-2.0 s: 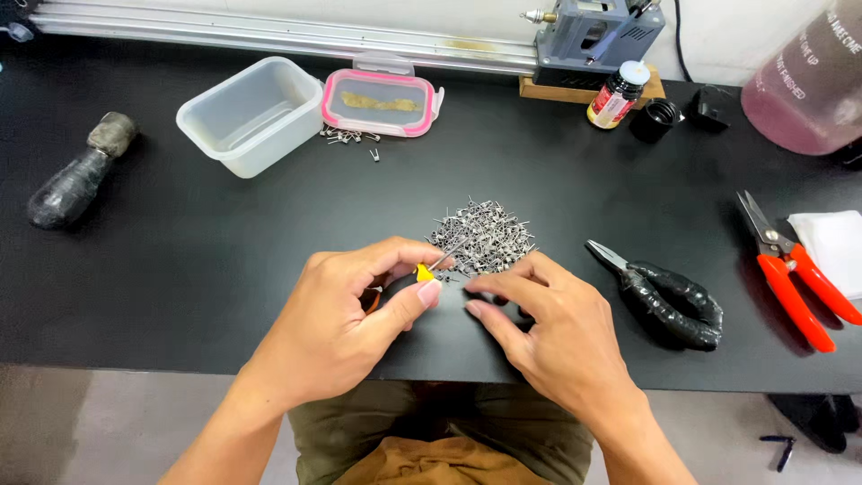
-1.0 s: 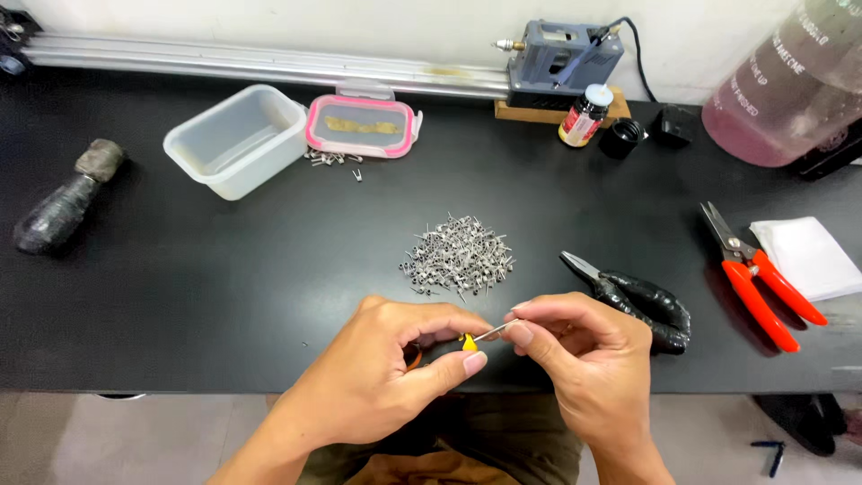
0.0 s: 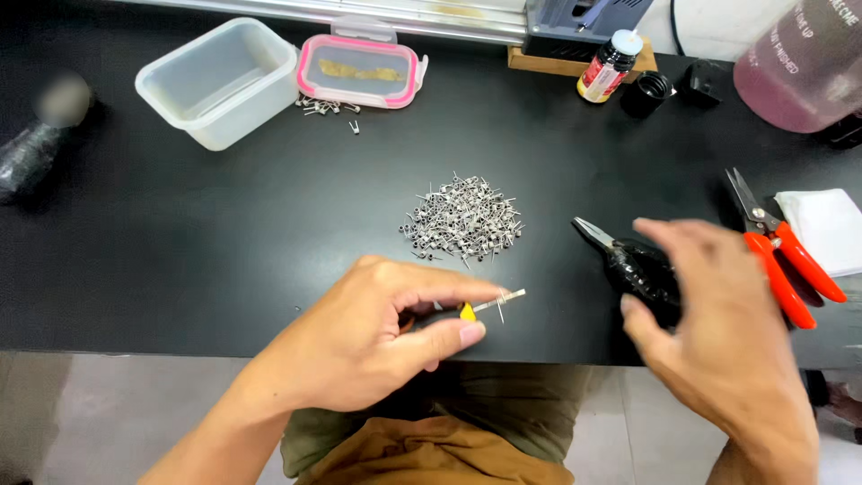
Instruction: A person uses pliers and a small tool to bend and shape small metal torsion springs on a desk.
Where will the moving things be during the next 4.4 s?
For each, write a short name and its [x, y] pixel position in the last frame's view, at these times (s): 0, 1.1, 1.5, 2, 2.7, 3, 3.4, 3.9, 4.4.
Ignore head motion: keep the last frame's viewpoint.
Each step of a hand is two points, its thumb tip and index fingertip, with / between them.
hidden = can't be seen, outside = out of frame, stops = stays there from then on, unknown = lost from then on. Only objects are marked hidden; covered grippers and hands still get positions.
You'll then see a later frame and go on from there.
small screwdriver with black and yellow handle: [462, 314] [458, 273] [448, 274] [448, 281] [453, 297] [449, 292] [449, 298] [434, 311] [425, 316]
pliers with black taped handles: [636, 267] [554, 310] [556, 319] [569, 320] [570, 325] stops
small metal torsion spring: [501, 300] [493, 236] [484, 245] [485, 257] [493, 278] [483, 265] [487, 276] [477, 284] [474, 290]
left hand: [478, 328]/[507, 302] [476, 289]/[500, 225] [460, 288]/[488, 237] [462, 294]/[481, 250] [466, 309]/[494, 278] [463, 302]/[484, 260] [462, 311]/[491, 278] [450, 327]/[476, 300] [462, 289]/[469, 305]
right hand: [631, 307]/[642, 228] [546, 303]/[543, 254] [542, 311]/[543, 275] [565, 315]/[553, 280] [563, 317]/[549, 285] [557, 337]/[543, 287] [563, 331]/[546, 290] [574, 337]/[547, 289] [580, 339]/[546, 291]

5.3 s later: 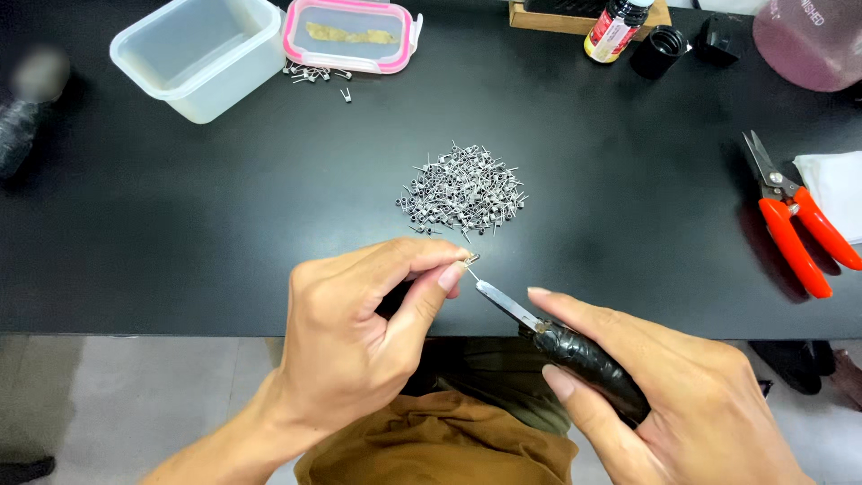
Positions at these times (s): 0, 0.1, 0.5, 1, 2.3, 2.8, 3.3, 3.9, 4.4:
small screwdriver with black and yellow handle: [407, 287] [400, 281] [386, 322] hidden hidden hidden hidden hidden hidden
pliers with black taped handles: [568, 349] [570, 345] [617, 359] [587, 369] [598, 371] [616, 362] [595, 380] [594, 389] [595, 388]
small metal torsion spring: [466, 264] [462, 262] [447, 319] [466, 371] [464, 365] [469, 380] [470, 379] [462, 400] [465, 392]
left hand: [451, 266]/[464, 263] [447, 265]/[460, 263] [448, 328]/[447, 311] [463, 364]/[461, 351] [461, 356]/[456, 348] [469, 362]/[462, 356] [460, 353]/[457, 361] [459, 382]/[448, 388] [470, 386]/[456, 375]
right hand: [560, 375]/[543, 298] [564, 376]/[535, 281] [585, 323]/[572, 297] [569, 341]/[526, 321] [579, 347]/[533, 321] [586, 335]/[553, 301] [585, 358]/[525, 329] [574, 348]/[520, 344] [593, 377]/[517, 343]

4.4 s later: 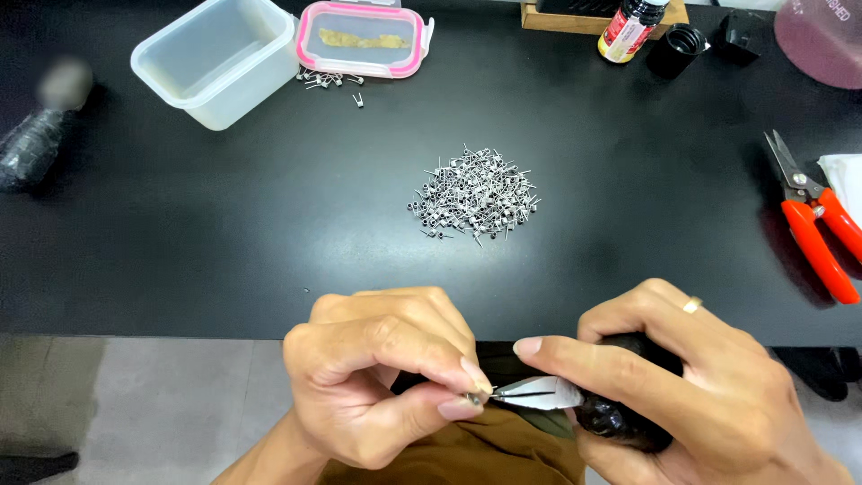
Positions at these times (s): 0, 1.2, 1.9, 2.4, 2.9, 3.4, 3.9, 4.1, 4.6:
small screwdriver with black and yellow handle: hidden hidden hidden [469, 348] [449, 310] [441, 282] [441, 284] [444, 287] [437, 299]
pliers with black taped handles: [609, 395] [608, 388] [623, 365] [590, 322] [606, 325] [500, 382] [493, 378] [494, 378] [506, 388]
small metal torsion spring: [475, 397] [482, 390] [482, 381] [533, 336] [503, 308] [491, 276] [489, 278] [491, 278] [484, 296]
left hand: [480, 393]/[467, 381] [487, 382]/[478, 376] [482, 374]/[472, 368] [481, 366]/[537, 333] [474, 333]/[508, 315] [472, 305]/[491, 276] [470, 301]/[488, 279] [470, 301]/[487, 281] [467, 319]/[486, 297]
right hand: [606, 383]/[528, 348] [604, 358]/[536, 342] [590, 348]/[556, 324] [546, 325]/[558, 297] [588, 332]/[568, 292] [491, 379]/[451, 347] [488, 372]/[445, 353] [487, 374]/[451, 356] [497, 387]/[455, 367]

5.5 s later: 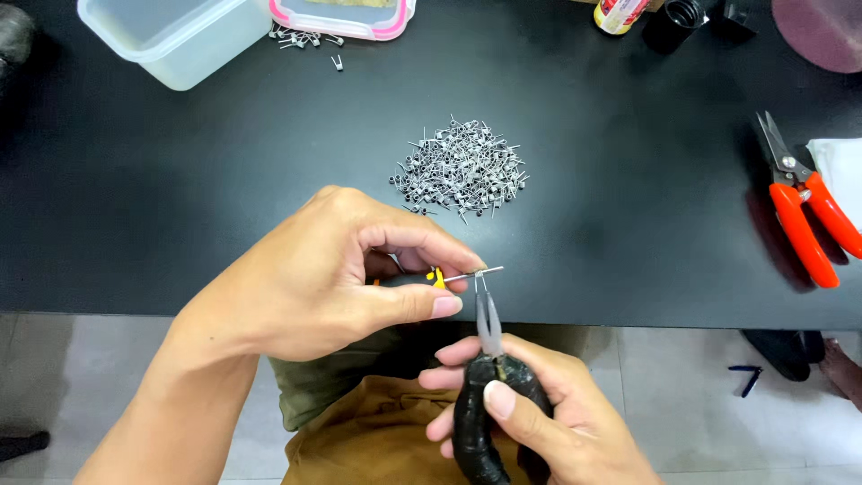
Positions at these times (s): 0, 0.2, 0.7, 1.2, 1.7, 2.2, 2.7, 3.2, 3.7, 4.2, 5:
small screwdriver with black and yellow handle: [430, 279] [425, 282] [423, 284] [444, 310] [329, 233] [298, 188] [282, 161] [368, 194] [370, 202] [461, 308] [467, 323]
pliers with black taped handles: [497, 385] [501, 381] [518, 400] [554, 319] [547, 352] [592, 341] [681, 242] [662, 229] stops
small metal torsion spring: [480, 275] [473, 282] [473, 285] [498, 309] [377, 231] [364, 225] hidden hidden hidden hidden hidden
small metal torsion spring: hidden hidden hidden hidden hidden hidden hidden hidden [444, 240] [541, 277] [526, 308]
left hand: [460, 308]/[478, 278] [454, 309]/[475, 286] [451, 312]/[475, 291] [476, 340]/[507, 318] [354, 255]/[378, 236] [323, 199]/[335, 199] [322, 185]/[305, 133] [389, 209]/[407, 182] [389, 217]/[410, 190] [489, 331]/[514, 317] [485, 348]/[536, 302]
right hand: [487, 389]/[444, 358] [493, 387]/[449, 356] [514, 405]/[470, 371] [492, 320]/[514, 300] [540, 358]/[516, 325] [581, 357]/[556, 313] [667, 248]/[651, 209] [465, 252]/[453, 214] [449, 252]/[455, 250] [554, 278]/[544, 268] [521, 320]/[545, 286]

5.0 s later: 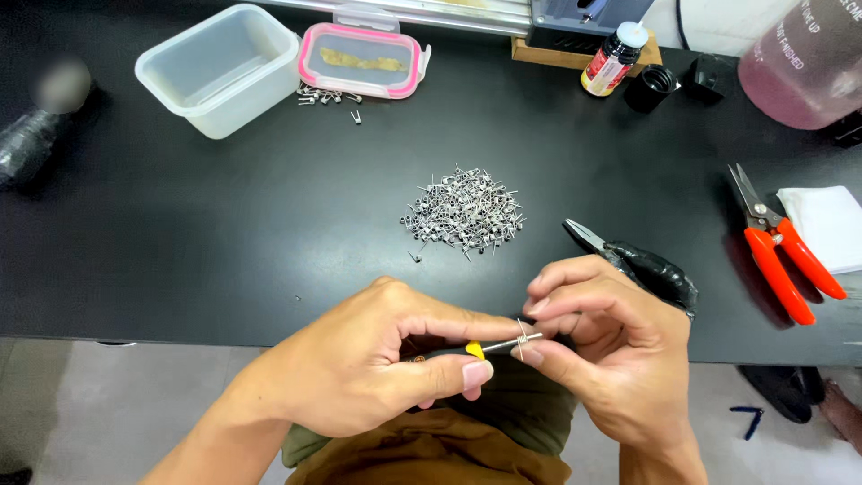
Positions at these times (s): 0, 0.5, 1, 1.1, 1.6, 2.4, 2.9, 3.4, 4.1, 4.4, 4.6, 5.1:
small screwdriver with black and yellow handle: [469, 352] [459, 312] [449, 273] [450, 274] [452, 277] [450, 284] [451, 292] [449, 297] [448, 301] [436, 317] [428, 327] [402, 313]
pliers with black taped handles: [636, 265] [630, 264] [552, 310] [551, 311] [547, 316] [570, 332] [574, 329] [575, 335] [578, 336] [579, 337] [574, 336] [569, 341]
small metal torsion spring: [521, 339] [501, 289] [490, 235] [489, 236] [491, 239] [489, 257] [490, 266] [489, 276] [486, 279] [478, 290] [473, 292] [468, 294]
left hand: [485, 374]/[530, 334] [475, 322]/[510, 289] [470, 290]/[496, 227] [471, 294]/[495, 229] [470, 299]/[495, 229] [469, 295]/[484, 247] [470, 310]/[489, 255] [471, 315]/[495, 281] [480, 325]/[495, 260] [455, 324]/[476, 314] [461, 300]/[469, 307] [454, 299]/[462, 307]
right hand: [517, 351]/[539, 320] [637, 304]/[628, 224] [545, 305]/[544, 252] [541, 309]/[545, 252] [541, 310]/[542, 257] [565, 335]/[556, 287] [560, 330]/[546, 288] [562, 337]/[546, 292] [566, 341]/[549, 291] [577, 346]/[547, 296] [584, 343]/[544, 292] [576, 347]/[543, 299]

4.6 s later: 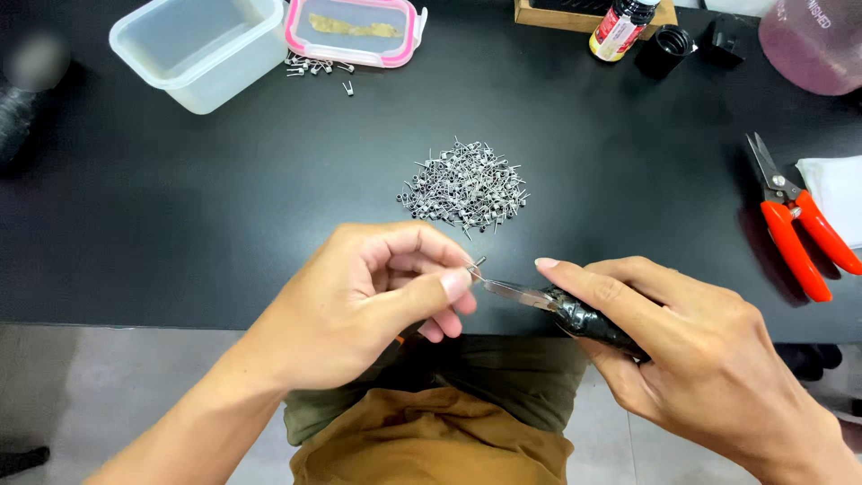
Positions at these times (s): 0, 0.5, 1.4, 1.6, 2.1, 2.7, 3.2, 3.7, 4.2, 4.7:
small screwdriver with black and yellow handle: [427, 309] [398, 294] [391, 302] hidden hidden hidden hidden hidden hidden hidden
pliers with black taped handles: [582, 317] [577, 323] [611, 338] [631, 340] [596, 368] [595, 372] [598, 373] [624, 360] [601, 382] [609, 387]
small metal torsion spring: [474, 271] [469, 273] [465, 275] [453, 290] [470, 361] [472, 363] [466, 362] [458, 368] [469, 373] [472, 368]
left hand: [461, 280]/[470, 287] [454, 279]/[462, 287] [453, 284]/[457, 276] [453, 305]/[448, 291] [470, 355]/[468, 342] [470, 343]/[468, 344] [465, 342]/[459, 340] [459, 351]/[454, 339] [459, 337]/[456, 354] [470, 348]/[461, 347]
right hand: [591, 323]/[550, 271] [582, 328]/[549, 278] [604, 363]/[575, 275] [592, 316]/[591, 281] [586, 341]/[535, 317] [602, 339]/[531, 316] [605, 356]/[534, 314] [604, 337]/[563, 294] [583, 373]/[537, 322] [586, 362]/[543, 325]

